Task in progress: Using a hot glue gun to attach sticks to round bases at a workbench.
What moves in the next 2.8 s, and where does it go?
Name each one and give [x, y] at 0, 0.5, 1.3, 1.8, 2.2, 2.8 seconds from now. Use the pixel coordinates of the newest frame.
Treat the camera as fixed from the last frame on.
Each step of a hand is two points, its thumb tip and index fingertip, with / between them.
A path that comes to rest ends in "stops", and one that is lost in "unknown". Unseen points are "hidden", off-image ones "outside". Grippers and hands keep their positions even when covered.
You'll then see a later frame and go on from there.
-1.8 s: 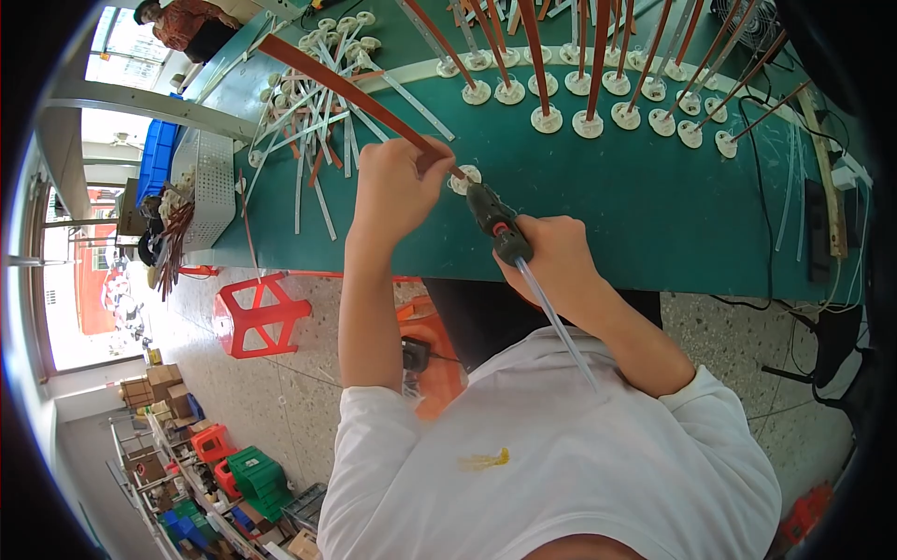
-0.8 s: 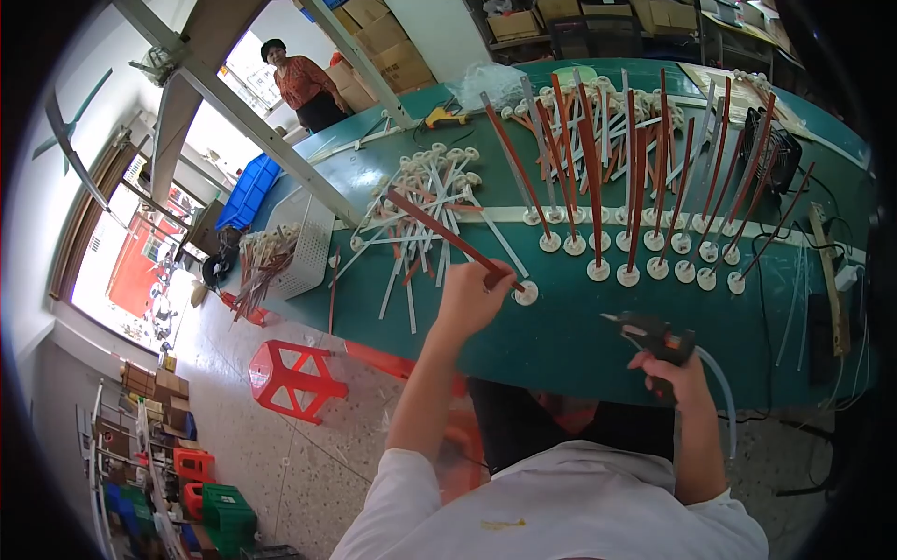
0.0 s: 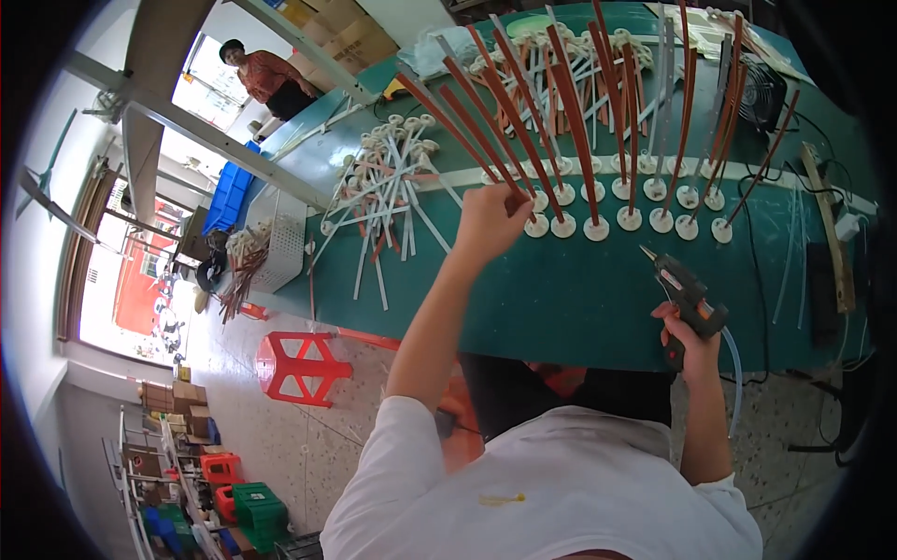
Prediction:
dark hot glue gun: [685, 291] [687, 293] [699, 307] [694, 309] [692, 308] [696, 294]
left hand: [526, 204]/[520, 200] [506, 214]/[490, 201] [490, 278]/[485, 277] [506, 287]/[503, 281] [367, 309]/[364, 312] [412, 292]/[387, 291]
right hand: [668, 316]/[666, 303] [668, 316]/[668, 304] [695, 350]/[681, 315] [684, 347]/[671, 311] [685, 350]/[670, 313] [702, 326]/[682, 305]

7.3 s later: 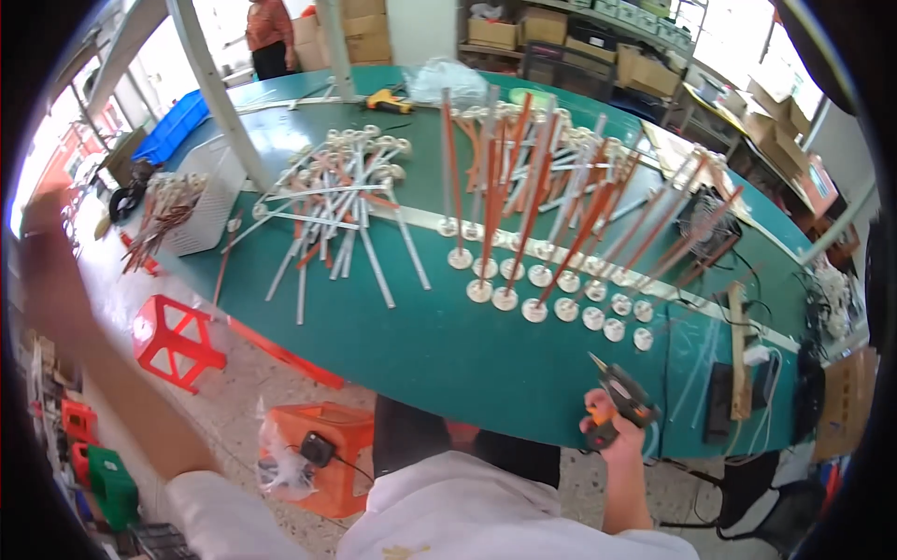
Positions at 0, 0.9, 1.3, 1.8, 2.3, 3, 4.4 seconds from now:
dark hot glue gun: [625, 396] [623, 383] [627, 383] [613, 381] [604, 391] stops
brown and white strip with round base: [329, 190] [329, 190] [329, 196] [297, 131] [285, 125] [488, 276] [398, 291]
left hand: [57, 227]/[60, 216] [259, 218]/[262, 199] [269, 197]/[265, 193] [249, 125]/[244, 124] [224, 90]/[230, 72] [337, 231]/[357, 168] [383, 315]/[395, 308]
right hand: [617, 414]/[604, 390] [619, 403]/[604, 402] [626, 401]/[611, 406] [607, 402]/[596, 400] [590, 410]/[583, 405] [576, 424]/[578, 415] [579, 419]/[578, 411]

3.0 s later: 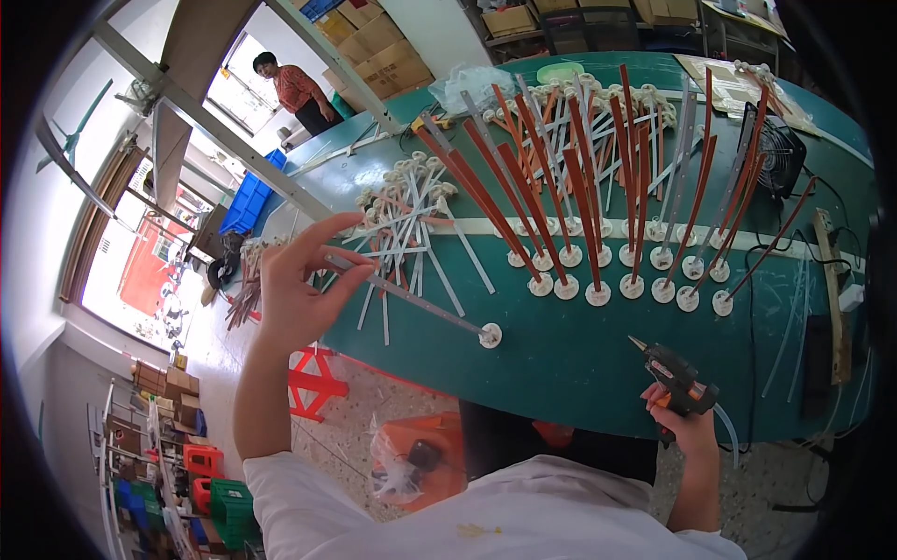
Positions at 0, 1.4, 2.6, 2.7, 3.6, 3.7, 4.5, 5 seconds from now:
dark hot glue gun: [677, 378] [680, 377] [529, 381] [525, 383] [519, 382] stops
brown and white strip with round base: [411, 297] [417, 309] [444, 288] [445, 290] [457, 308] stops
left hand: [360, 270]/[356, 217] [435, 328]/[443, 320] [475, 318]/[464, 307] [476, 319]/[466, 307] [475, 324]/[473, 310] stops
right hand: [653, 412]/[656, 401] [658, 405]/[658, 397] [537, 402]/[540, 389] [532, 402]/[534, 390] [525, 400]/[527, 387] [527, 398]/[530, 386] [517, 392]/[525, 387] [518, 390]/[528, 387]

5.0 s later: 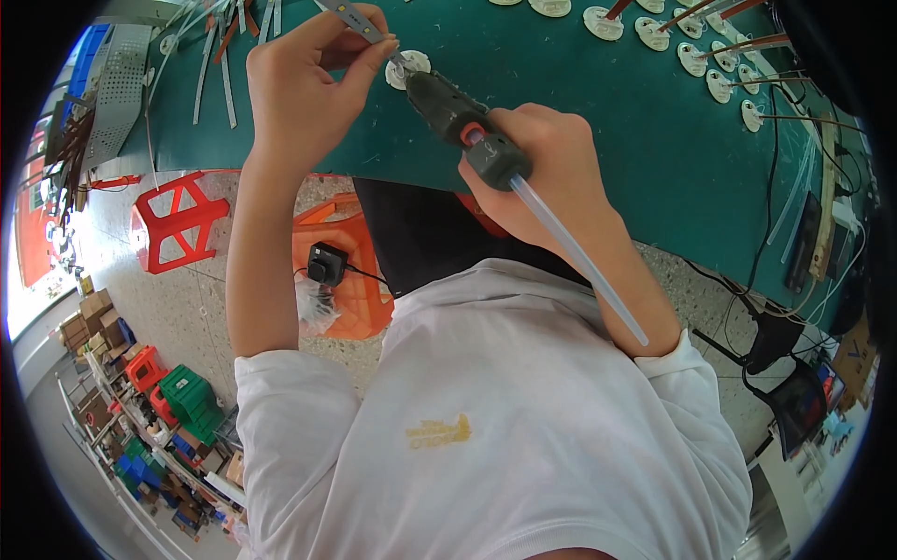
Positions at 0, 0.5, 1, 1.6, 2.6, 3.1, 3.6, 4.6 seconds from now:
dark hot glue gun: [468, 130] [465, 127] [462, 128] [455, 138] [484, 145] [468, 138] [459, 130] [465, 127]
brown and white strip with round base: [350, 17] [344, 13] outside outside [210, 30] outside outside outside
left hand: [378, 46]/[378, 25] [381, 47]/[379, 26] [388, 42]/[383, 28] [374, 33]/[366, 22] [354, 33]/[367, 38] [384, 47]/[386, 38] [402, 45]/[401, 37] [396, 47]/[405, 36]
right hand: [472, 157]/[489, 151] [472, 155]/[487, 148] [473, 163]/[487, 155] [472, 171]/[490, 167] [500, 178]/[515, 174] [482, 168]/[497, 164] [472, 162]/[488, 157] [481, 165]/[497, 160]

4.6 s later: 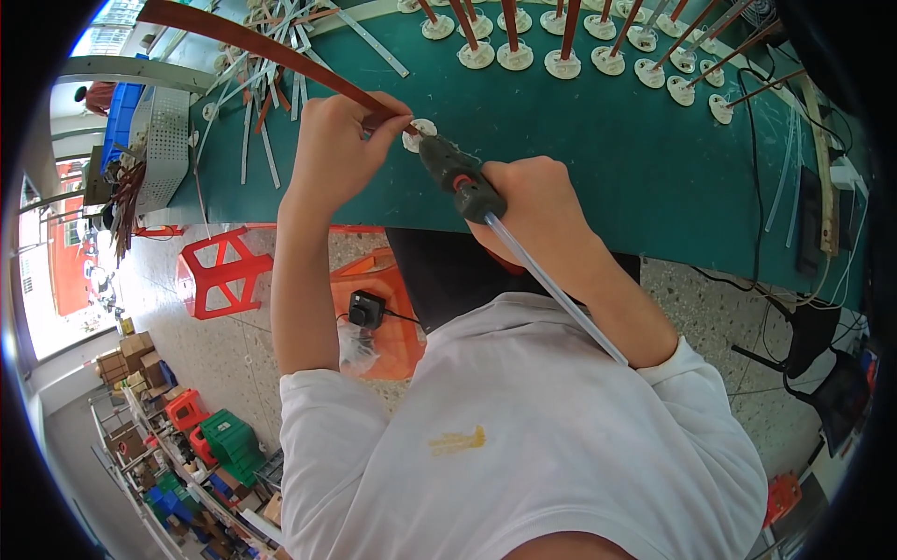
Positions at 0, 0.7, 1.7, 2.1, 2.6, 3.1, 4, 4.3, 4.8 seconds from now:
dark hot glue gun: [461, 178] [459, 185] [620, 163] [637, 175] [664, 176] [665, 163] [651, 162] [639, 158] [629, 158]
brown and white strip with round base: [287, 56] [290, 57] outside [437, 63] stops
brown and white strip with round base: hidden hidden hidden hidden hidden hidden [256, 50] [244, 21] outside
left hand: [397, 119]/[403, 109] [398, 118]/[398, 111] [424, 31]/[415, 30] [429, 82]/[412, 67] [266, 263]/[269, 278] [232, 329]/[225, 325] [250, 56]/[252, 49] [262, 10]/[255, 16] outside
right hand: [478, 208]/[491, 201] [477, 211]/[492, 206] [607, 197]/[607, 189] [620, 217]/[613, 189] [646, 212]/[628, 178] [652, 207]/[635, 179] [630, 200]/[624, 180] [622, 198]/[615, 178] [611, 193]/[605, 178]

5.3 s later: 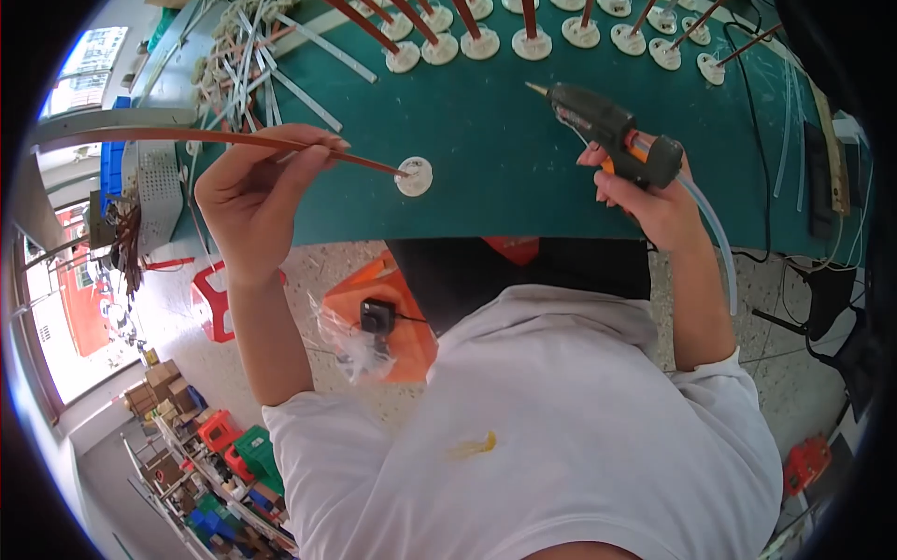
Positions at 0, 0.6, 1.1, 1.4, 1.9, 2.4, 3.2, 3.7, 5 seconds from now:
dark hot glue gun: [617, 136] [503, 234] [473, 218] [468, 214] [464, 213] [461, 209] [464, 209] [465, 203] [471, 202]
brown and white strip with round base: [238, 139] [260, 139] [283, 103] [250, 162] [256, 145] [252, 145] [245, 145] [234, 150] [240, 129]
left hand: [304, 149]/[300, 131] [389, 171]/[377, 159] [372, 146]/[359, 141] [371, 155]/[361, 156] [374, 156]/[365, 150] unknown
right hand: [600, 180]/[591, 160] [516, 263]/[516, 245] [497, 241]/[493, 225] [490, 238]/[484, 223] [486, 238]/[486, 224] [481, 232]/[489, 221] [486, 232]/[492, 220] [487, 231]/[497, 218] [485, 233]/[504, 226]

